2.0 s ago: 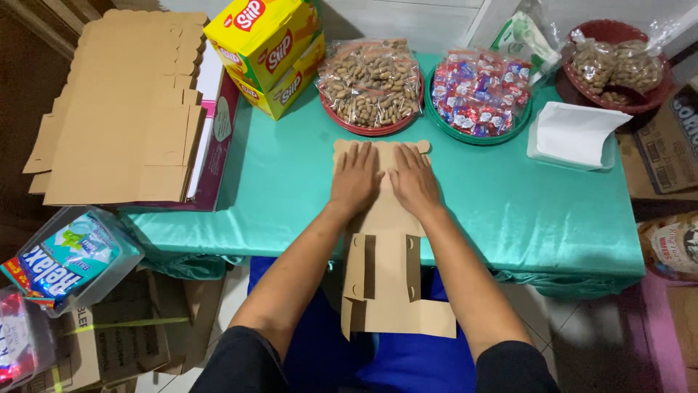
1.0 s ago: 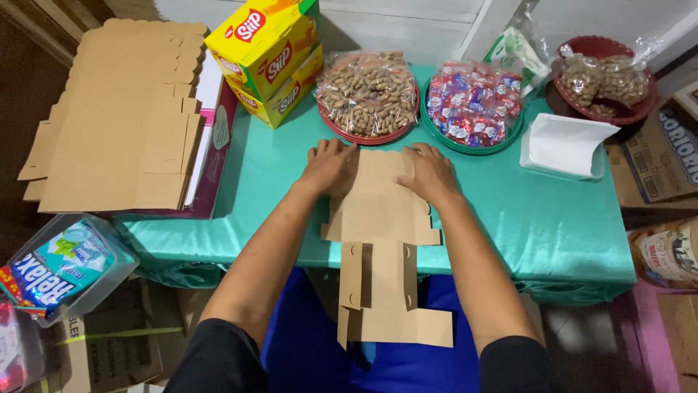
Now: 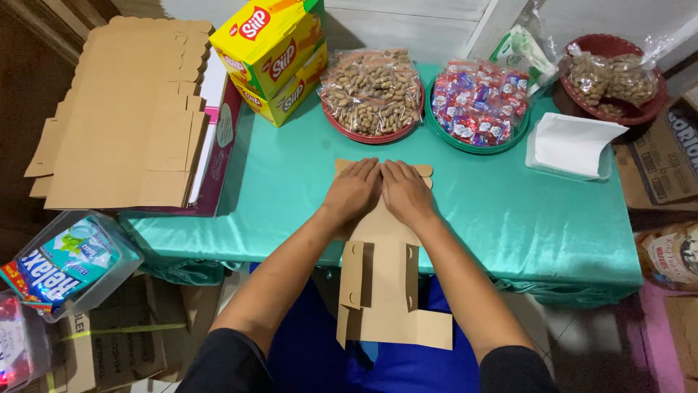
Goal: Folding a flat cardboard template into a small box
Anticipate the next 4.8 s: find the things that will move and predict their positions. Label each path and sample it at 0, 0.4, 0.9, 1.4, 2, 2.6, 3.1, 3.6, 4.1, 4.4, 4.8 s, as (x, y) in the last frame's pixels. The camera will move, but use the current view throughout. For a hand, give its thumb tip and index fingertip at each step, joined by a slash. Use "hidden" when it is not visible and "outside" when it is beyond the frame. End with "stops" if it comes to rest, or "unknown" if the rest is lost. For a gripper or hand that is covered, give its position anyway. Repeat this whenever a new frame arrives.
left hand: (374, 189)/(380, 166) (377, 189)/(377, 165) (356, 186)/(351, 162) (345, 182)/(328, 157) (343, 183)/(333, 155) (339, 182)/(339, 159) (334, 160)/(334, 157) (347, 156)/(348, 159) stops
right hand: (386, 184)/(382, 167) (381, 183)/(386, 166) (412, 184)/(424, 169) (413, 183)/(423, 169) (351, 181)/(357, 164) (348, 164)/(347, 161) (346, 164)/(344, 161) (357, 159)/(356, 157) stops

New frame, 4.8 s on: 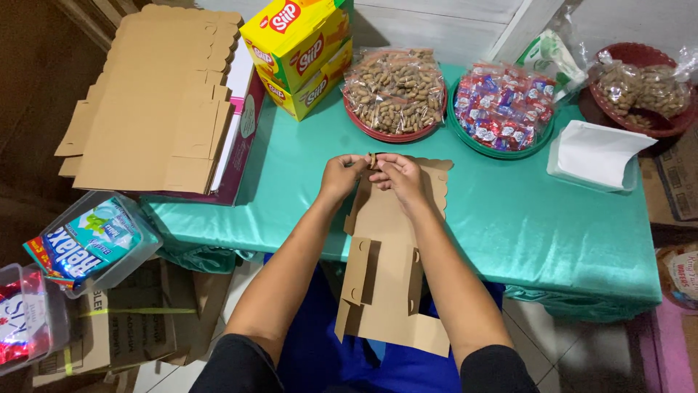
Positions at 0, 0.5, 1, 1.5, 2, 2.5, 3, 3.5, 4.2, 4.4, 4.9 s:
brown cardboard box template: (394, 243) (395, 243) (395, 244) (395, 244) (398, 244) (402, 244) (402, 239) (403, 234) stops
left hand: (369, 159)/(370, 160) (366, 163)/(369, 161) (365, 163)/(369, 160) (377, 166)/(370, 164) (367, 165)/(359, 165) (359, 167)/(352, 169) (352, 161)/(348, 166) (432, 126)/(428, 156) (419, 152)/(424, 147) (423, 152)/(423, 148) (427, 154)/(427, 153)
right hand: (378, 163)/(377, 157) (374, 163)/(376, 157) (373, 164)/(375, 159) (376, 164)/(371, 160) (374, 166)/(370, 162) (374, 181)/(368, 171) (438, 163)/(446, 160) (436, 163)/(438, 158) (436, 157)/(438, 152) (436, 152)/(435, 151) (433, 152)/(434, 149)

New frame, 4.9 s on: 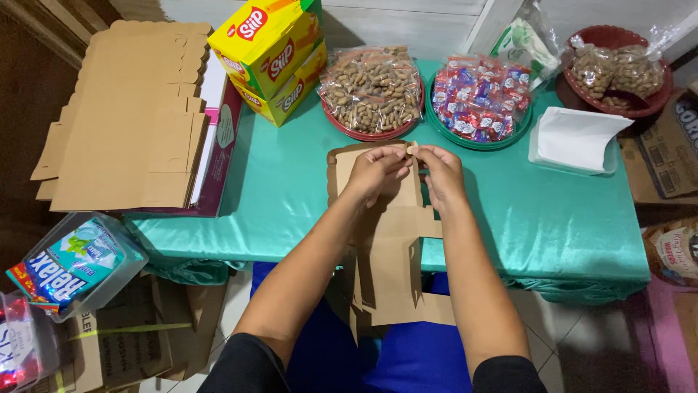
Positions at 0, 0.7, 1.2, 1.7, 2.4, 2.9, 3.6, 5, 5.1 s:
left hand: (405, 152)/(405, 152) (404, 151)/(404, 149) (407, 154)/(409, 151) (402, 160)/(405, 156) (396, 156)/(400, 156) (390, 155)/(397, 154) (332, 167)/(315, 166) (339, 159)/(337, 165) (341, 159)/(336, 164)
right hand: (409, 150)/(410, 147) (408, 152)/(410, 152) (414, 155)/(411, 152) (411, 156)/(410, 152) (405, 156)/(405, 152) (404, 155)/(402, 154) (405, 165)/(404, 164) (418, 160)/(418, 164) (416, 160)/(419, 165)

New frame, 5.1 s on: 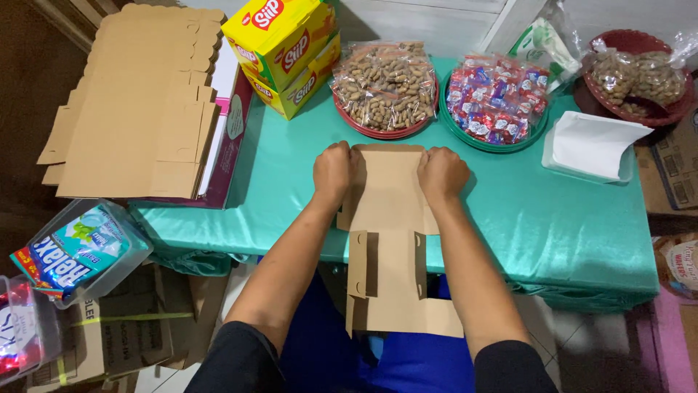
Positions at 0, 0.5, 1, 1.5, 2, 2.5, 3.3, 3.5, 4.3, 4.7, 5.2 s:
brown cardboard box template: (390, 230) (393, 229) (392, 228) (393, 239) (386, 234) (392, 218) (401, 200) stops
left hand: (349, 152)/(344, 157) (352, 156)/(352, 159) (334, 175)/(330, 179) (380, 250)/(333, 207) (337, 242)/(338, 244) (331, 228)/(337, 230) (355, 211)/(358, 212) stops
right hand: (426, 157)/(428, 162) (424, 157)/(426, 160) (409, 164)/(422, 155) (338, 201)/(352, 196) (354, 202)/(356, 209) (358, 212)/(358, 212) (366, 209)/(363, 206) (367, 208)/(364, 206) (366, 207)/(364, 199) (359, 207)/(357, 201) (359, 211)/(357, 204)

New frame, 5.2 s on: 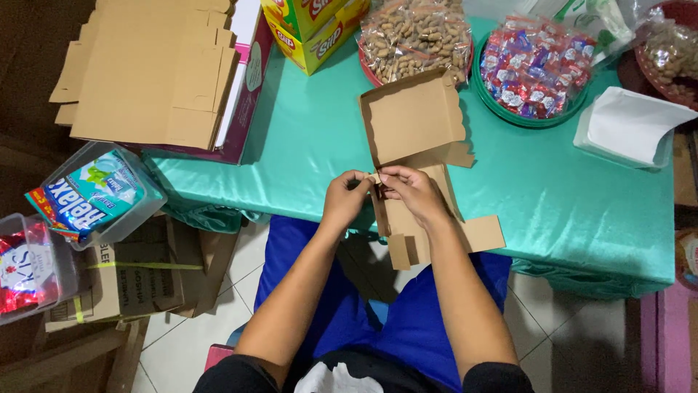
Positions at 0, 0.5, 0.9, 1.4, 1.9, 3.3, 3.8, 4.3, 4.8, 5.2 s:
left hand: (373, 179)/(372, 179) (382, 174)/(370, 169) (375, 178)/(377, 172) (376, 178)/(373, 173) (371, 177)/(373, 170) (365, 167)/(358, 170) (377, 163)/(359, 158) (458, 169)/(463, 154) (453, 148)/(446, 152) (434, 151)/(436, 149)
right hand: (380, 177)/(378, 169) (378, 179)/(378, 178) (379, 180)/(376, 180) (382, 179)/(377, 177) (385, 174)/(382, 174) (400, 187)/(402, 172) (454, 190)/(458, 174) (460, 193)/(462, 179) stops

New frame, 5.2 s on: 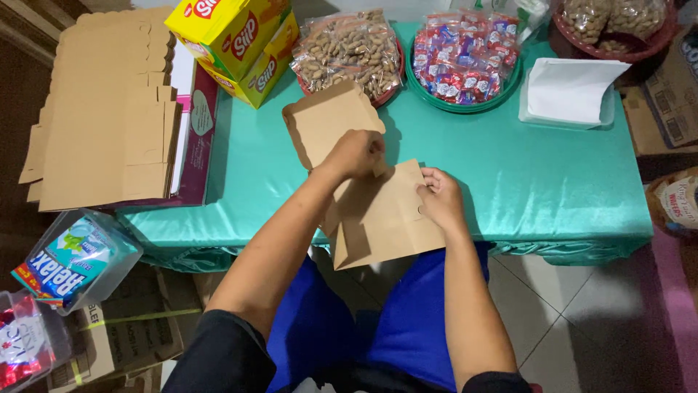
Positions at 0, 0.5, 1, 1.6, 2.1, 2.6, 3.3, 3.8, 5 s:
brown cardboard box template: (363, 178) (355, 162) (357, 159) (358, 158) (359, 157) (355, 159) (354, 160) (357, 161) (351, 161)
left hand: (379, 154)/(382, 151) (391, 163)/(386, 158) (390, 165)/(390, 160) (393, 167)/(392, 165) (391, 163)/(392, 163) (388, 165)/(389, 164) (391, 166)/(393, 164) (392, 167)/(392, 168) (398, 160)/(403, 170)
right hand: (416, 189)/(417, 171) (412, 184)/(416, 166) (400, 165)/(402, 162) (395, 161)/(399, 165) (395, 160)/(401, 162) (394, 163)/(399, 164) stops

